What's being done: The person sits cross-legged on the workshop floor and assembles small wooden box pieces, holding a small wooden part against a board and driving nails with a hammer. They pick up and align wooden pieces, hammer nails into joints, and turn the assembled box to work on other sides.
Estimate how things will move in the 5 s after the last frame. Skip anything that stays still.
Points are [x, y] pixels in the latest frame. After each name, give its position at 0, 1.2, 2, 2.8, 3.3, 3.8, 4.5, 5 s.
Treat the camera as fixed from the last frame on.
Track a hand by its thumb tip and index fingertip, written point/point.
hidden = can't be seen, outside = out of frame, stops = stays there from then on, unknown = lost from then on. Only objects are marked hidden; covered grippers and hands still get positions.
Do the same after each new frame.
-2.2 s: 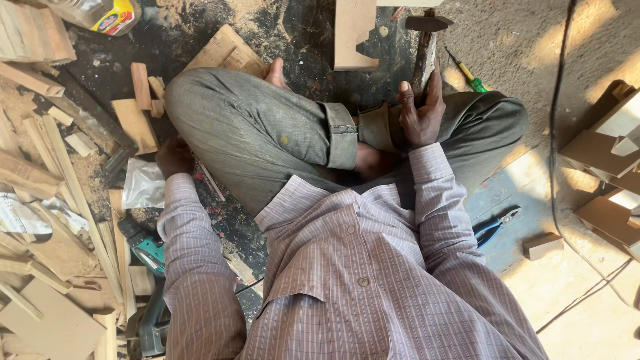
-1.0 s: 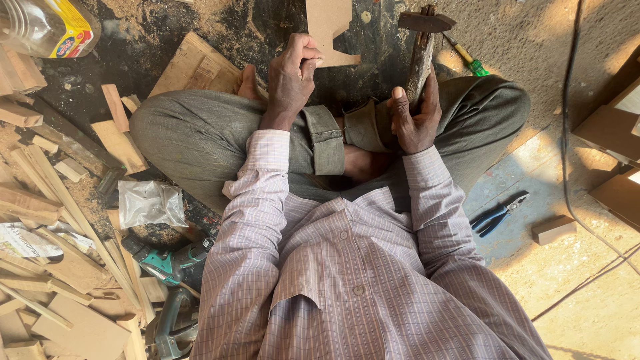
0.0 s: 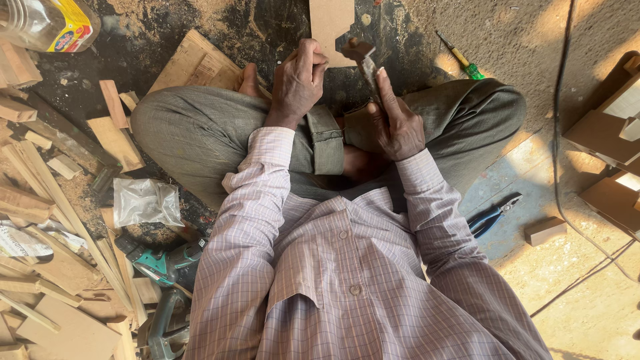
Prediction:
hammer with wooden handle: [366, 66] [341, 73] [335, 75] [342, 74] [335, 76] [375, 77] [420, 66] [419, 65]
notched wooden box holder: [333, 30] [324, 26] [325, 25] [325, 25] [325, 23] [328, 27] [323, 34] [316, 29]
left hand: [325, 62]/[319, 51] [318, 64]/[309, 53] [314, 59]/[303, 49] [315, 62]/[303, 51] [314, 61]/[301, 47] [312, 73]/[308, 55] [325, 77]/[335, 53] [331, 78]/[343, 43]
right hand: [371, 104]/[386, 71] [354, 112]/[358, 79] [355, 114]/[355, 82] [358, 111]/[359, 80] [356, 113]/[355, 82] [378, 115]/[397, 87] [406, 103]/[437, 71] [405, 102]/[437, 70]

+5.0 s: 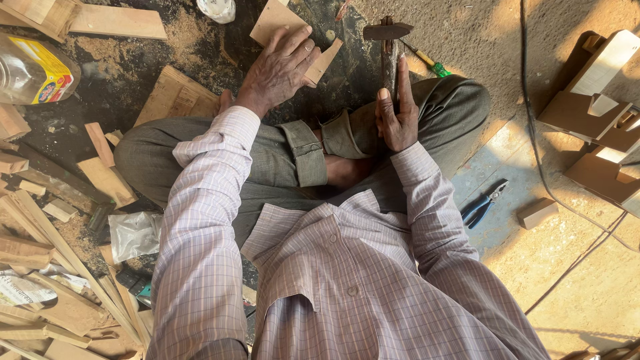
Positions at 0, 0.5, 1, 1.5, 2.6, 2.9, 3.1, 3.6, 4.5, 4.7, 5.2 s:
hammer with wooden handle: [389, 55] [342, 55] [344, 59] [375, 47] [369, 48] [357, 60] [352, 62] [355, 76] [344, 70] [330, 82] [359, 79]
left hand: [310, 81]/[317, 47] [302, 71]/[315, 49] [308, 81]/[316, 49] [310, 73]/[285, 67] [308, 56]/[295, 63] stops
right hand: [382, 91]/[407, 57] [323, 88]/[357, 61] [325, 92]/[359, 62] [348, 76]/[386, 55] [360, 89]/[390, 49] [355, 99]/[377, 61] [352, 100]/[371, 61] [353, 108]/[361, 73] [349, 113]/[358, 80] [348, 115]/[356, 82] [352, 113]/[366, 83]

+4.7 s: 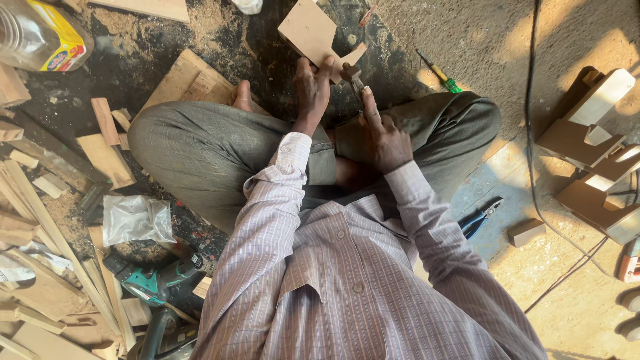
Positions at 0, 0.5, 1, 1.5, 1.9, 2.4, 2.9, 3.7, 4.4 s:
hammer with wooden handle: [356, 84] [388, 84] [354, 81] [380, 88] [363, 76] [407, 76] [394, 75] [400, 77] [422, 84]
left hand: [333, 53]/[319, 65] [333, 54]/[319, 67] [334, 57]/[322, 66] [334, 56]/[321, 69] [336, 55]/[322, 64] [297, 76]/[283, 60] [156, 196]/[157, 191] [161, 188]/[156, 190] [300, 78]/[288, 66]
right hand: [368, 119]/[382, 87] [375, 117]/[395, 89] [365, 121]/[374, 90] [369, 119]/[384, 91] [366, 119]/[379, 88] [398, 109]/[439, 83] [385, 108]/[415, 78] [391, 110]/[417, 79] [408, 118]/[434, 93]

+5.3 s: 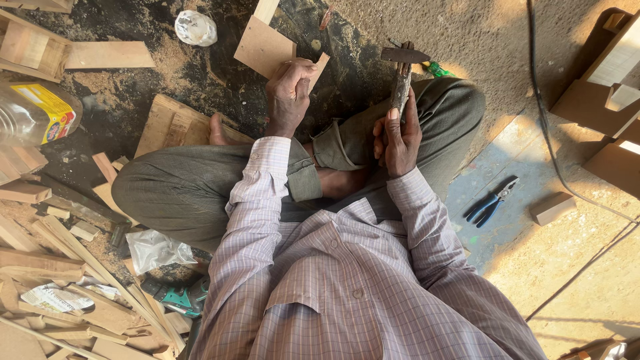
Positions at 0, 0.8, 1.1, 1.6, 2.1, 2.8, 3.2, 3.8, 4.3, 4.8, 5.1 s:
hammer with wooden handle: [402, 76] [377, 84] [346, 83] [329, 83] [339, 82] [341, 81] [328, 80] [349, 78] [352, 77] [355, 84] [347, 78]
left hand: [309, 71]/[312, 70] [314, 71]/[314, 69] [315, 74]/[310, 72] [313, 78]/[306, 67] [317, 74]/[304, 62] [315, 70]/[303, 63] [317, 76]/[304, 63] [318, 79]/[302, 51] [324, 79]/[314, 61] stops
right hand: [393, 111]/[409, 85] [375, 117]/[404, 85] [354, 119]/[364, 87] [349, 119]/[352, 87] [351, 119]/[355, 88] [350, 116]/[349, 85] [351, 116]/[348, 85] [360, 114]/[368, 80] [361, 114]/[371, 81] [354, 116]/[360, 85] [353, 118]/[360, 85]

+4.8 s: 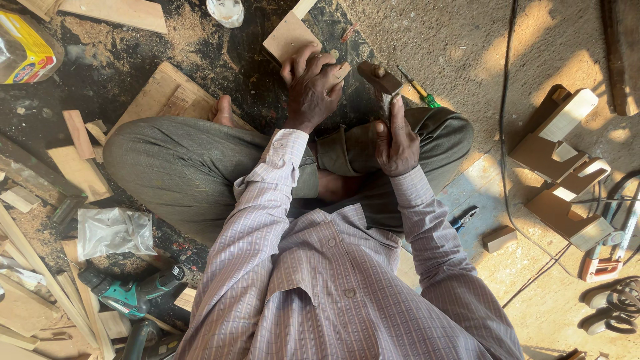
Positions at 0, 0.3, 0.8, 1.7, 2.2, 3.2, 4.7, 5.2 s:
hammer with wooden handle: [384, 90] [385, 81] [356, 86] [381, 89] [350, 88] [350, 86] [431, 118] [441, 131]
notched wooden box holder: [300, 46] [301, 45] [300, 44] [301, 45] [300, 45] [301, 46] [314, 54] [311, 60]
left hand: [339, 84]/[339, 70] [338, 85]/[336, 69] [337, 85]/[336, 68] [338, 84]/[332, 73] [334, 83]/[331, 77] [335, 86]/[329, 76] [310, 85]/[300, 67] [310, 106]/[297, 77]
right hand: [375, 120]/[391, 91] [378, 119]/[398, 89] [370, 117]/[382, 87] [374, 121]/[392, 95] [361, 126]/[366, 95] [362, 123]/[368, 93] [416, 148]/[452, 125] [425, 162]/[453, 139]

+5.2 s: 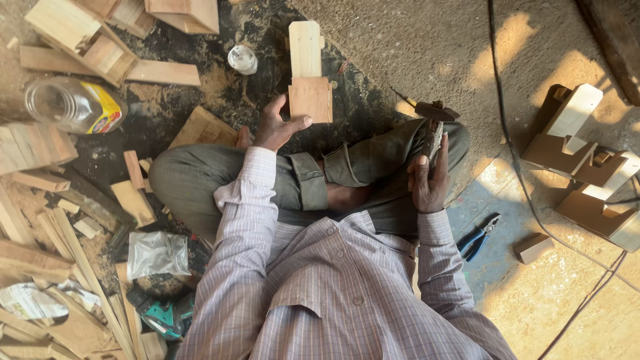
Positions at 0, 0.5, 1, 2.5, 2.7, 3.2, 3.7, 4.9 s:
hammer with wooden handle: [434, 128] [449, 126] [474, 147] [455, 175] [455, 175] [455, 175] [455, 175] hidden
notched wooden box holder: [309, 82] [407, 24] [404, 8] stops
notched wooden box holder: [562, 137] [562, 137] [562, 137] [398, 99] [324, 104] [326, 110] [327, 110] [240, 88]
left hand: [311, 120]/[300, 99] [406, 47]/[377, 22] [333, 91]/[333, 90] [265, 122]/[257, 112] [269, 123]/[257, 112] [311, 116]/[297, 107] [331, 106]/[327, 103] [135, 96]/[143, 89]
right hand: [422, 157]/[446, 134] [436, 150]/[454, 130] [456, 165]/[479, 158] [416, 139]/[472, 60] [345, 138]/[358, 64] [344, 142]/[391, 73] [339, 133]/[387, 83] [240, 73]/[237, 53]

